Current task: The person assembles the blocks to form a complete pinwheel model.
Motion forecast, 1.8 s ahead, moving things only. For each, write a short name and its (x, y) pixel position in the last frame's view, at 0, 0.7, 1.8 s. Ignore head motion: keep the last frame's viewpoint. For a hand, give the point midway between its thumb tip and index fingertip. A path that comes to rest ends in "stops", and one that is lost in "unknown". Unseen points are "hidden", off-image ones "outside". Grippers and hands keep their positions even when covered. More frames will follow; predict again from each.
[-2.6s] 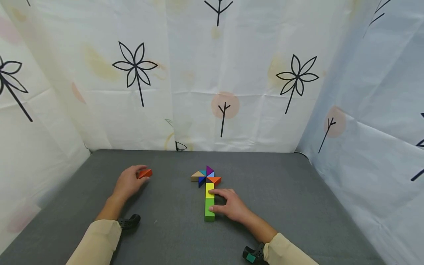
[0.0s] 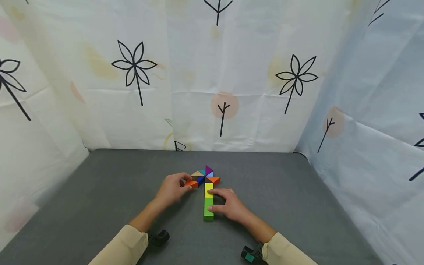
orange triangular block: (192, 184) (195, 189) (202, 189)
left hand: (191, 185) (193, 194) (204, 193)

